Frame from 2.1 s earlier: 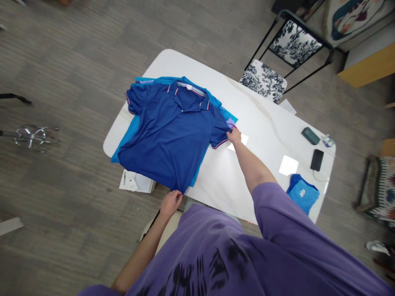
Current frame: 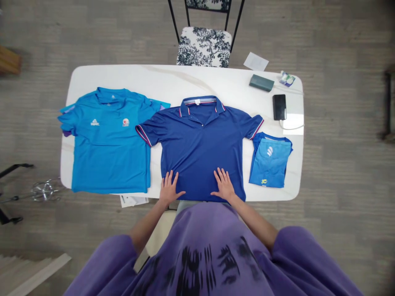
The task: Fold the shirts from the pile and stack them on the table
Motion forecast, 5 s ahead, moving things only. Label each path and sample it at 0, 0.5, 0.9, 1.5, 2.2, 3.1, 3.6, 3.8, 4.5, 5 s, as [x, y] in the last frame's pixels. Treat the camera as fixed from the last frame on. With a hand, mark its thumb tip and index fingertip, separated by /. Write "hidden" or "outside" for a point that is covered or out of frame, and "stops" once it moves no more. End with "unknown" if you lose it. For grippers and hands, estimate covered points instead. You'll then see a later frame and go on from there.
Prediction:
navy polo shirt with striped trim: [202, 151] [202, 151] [202, 151] [201, 152] [197, 154] [208, 150] [210, 150] [212, 151] [213, 152] [202, 149]
left hand: [185, 191]/[178, 173] [173, 181]/[174, 165] [160, 167]/[159, 158] [131, 132]/[127, 129] [126, 132]/[129, 131] [205, 146]/[208, 141] [250, 133]/[251, 132] [264, 134]/[265, 136] [250, 122]/[250, 121] [187, 134]/[188, 129]
right hand: [212, 193]/[215, 171] [191, 191]/[200, 174] [186, 194]/[191, 183] [148, 200]/[152, 200] [152, 209]/[153, 205] [214, 197]/[215, 194] [249, 200]/[249, 198] [252, 200]/[254, 199] [248, 208]/[247, 207] [199, 204]/[200, 201]

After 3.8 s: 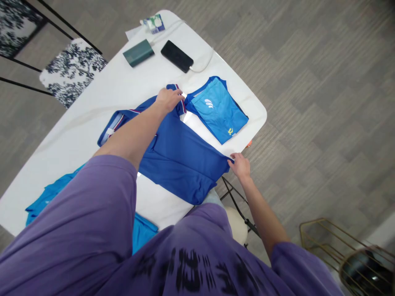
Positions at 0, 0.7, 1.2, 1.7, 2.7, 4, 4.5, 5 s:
navy polo shirt with striped trim: [173, 152] [169, 156] [156, 164] [152, 165] [161, 171] [159, 176] [157, 177] [159, 183]
left hand: [178, 99]/[184, 99] [144, 107]/[145, 105] [116, 174]/[114, 168] [161, 191]/[161, 180] [192, 225]/[194, 218] [193, 223]/[195, 221] [192, 224]/[192, 216] [192, 228]/[194, 224]
right hand: [230, 160]/[231, 157] [226, 173]/[226, 172] [192, 209]/[191, 206] [192, 201]/[188, 194] [215, 197]/[211, 194] [212, 199]/[213, 196] [213, 201]/[206, 196] [213, 206]/[210, 201]

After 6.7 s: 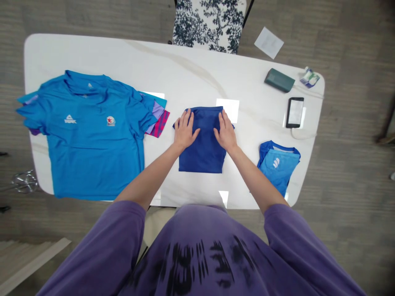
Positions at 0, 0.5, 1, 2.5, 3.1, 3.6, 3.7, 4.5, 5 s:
navy polo shirt with striped trim: [203, 140] [204, 142] [201, 147] [207, 187] [286, 199] [279, 180] [274, 172] stops
turquoise T-shirt with chest logos: [94, 141] [94, 141] [94, 141] [94, 141] [94, 141] [94, 141] [94, 141] [97, 149] [102, 149]
left hand: [201, 131]/[196, 114] [205, 144]/[199, 127] [181, 171]/[178, 167] [194, 180]/[191, 179] [288, 203]/[278, 194] [279, 204]/[292, 188] [280, 205]/[290, 188] [129, 207]/[123, 203] [111, 208]/[113, 208]
right hand: [214, 129]/[217, 114] [208, 140]/[215, 125] [217, 173]/[223, 166] [233, 187]/[236, 187] [330, 207]/[330, 201] [296, 201]/[304, 187] [298, 203]/[305, 188] [207, 232]/[206, 226] [135, 167]/[139, 165]

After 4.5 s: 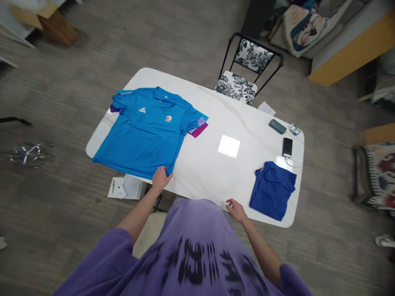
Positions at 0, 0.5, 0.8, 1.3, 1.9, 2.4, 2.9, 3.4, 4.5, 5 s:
turquoise T-shirt with chest logos: [147, 136] [148, 137] [149, 136] [150, 135] [183, 152] [218, 162] [222, 160] stops
left hand: [172, 174]/[167, 170] [155, 173]/[156, 174] [155, 172]/[155, 173] [158, 176]/[158, 177] [208, 192]/[208, 193] [256, 204]/[255, 204] [229, 172]/[227, 161] [218, 159]/[215, 148] [227, 127]/[225, 118] [221, 150]/[222, 140]
right hand: [229, 207]/[227, 205] [190, 145]/[190, 146] [187, 121]/[190, 120] [196, 120]/[197, 121] [241, 136]/[240, 136] [279, 148]/[278, 147] [247, 173]/[250, 162] [233, 161]/[240, 151] [260, 141]/[266, 137] [240, 150]/[245, 144]

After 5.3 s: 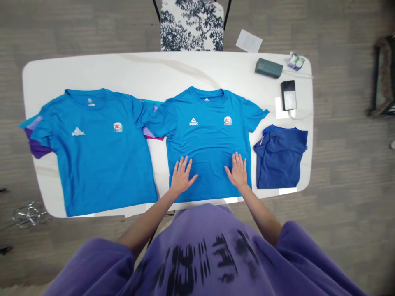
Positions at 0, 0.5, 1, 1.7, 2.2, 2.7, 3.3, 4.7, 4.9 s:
left hand: [197, 176]/[192, 159] [190, 201]/[185, 184] [137, 140]/[136, 136] [138, 127]/[137, 124] [169, 113]/[167, 110] unknown
right hand: [227, 167]/[234, 154] [233, 197]/[240, 184] [180, 208]/[183, 207] [164, 210]/[165, 208] [189, 215]/[188, 213] [232, 204]/[232, 201] [255, 199]/[254, 196] [224, 203]/[223, 202] [221, 199]/[221, 197]

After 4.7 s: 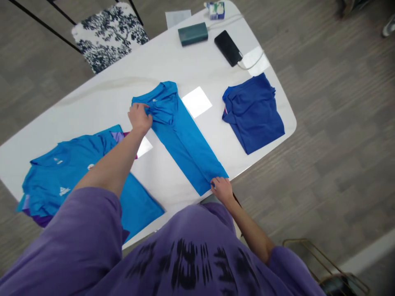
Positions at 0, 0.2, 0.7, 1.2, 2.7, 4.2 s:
turquoise T-shirt with chest logos: [183, 140] [180, 141] [181, 145] [188, 152] [171, 156] [172, 139]
left hand: [154, 111]/[151, 107] [172, 132]/[171, 127] [191, 162]/[191, 152] [204, 212]/[206, 205] [145, 199]/[148, 192] [142, 135]/[139, 136]
right hand: [213, 185]/[212, 184] [209, 183]/[208, 181] [216, 182]/[214, 178] [235, 187]/[229, 186] [198, 161]/[195, 159] [175, 116]/[175, 112]

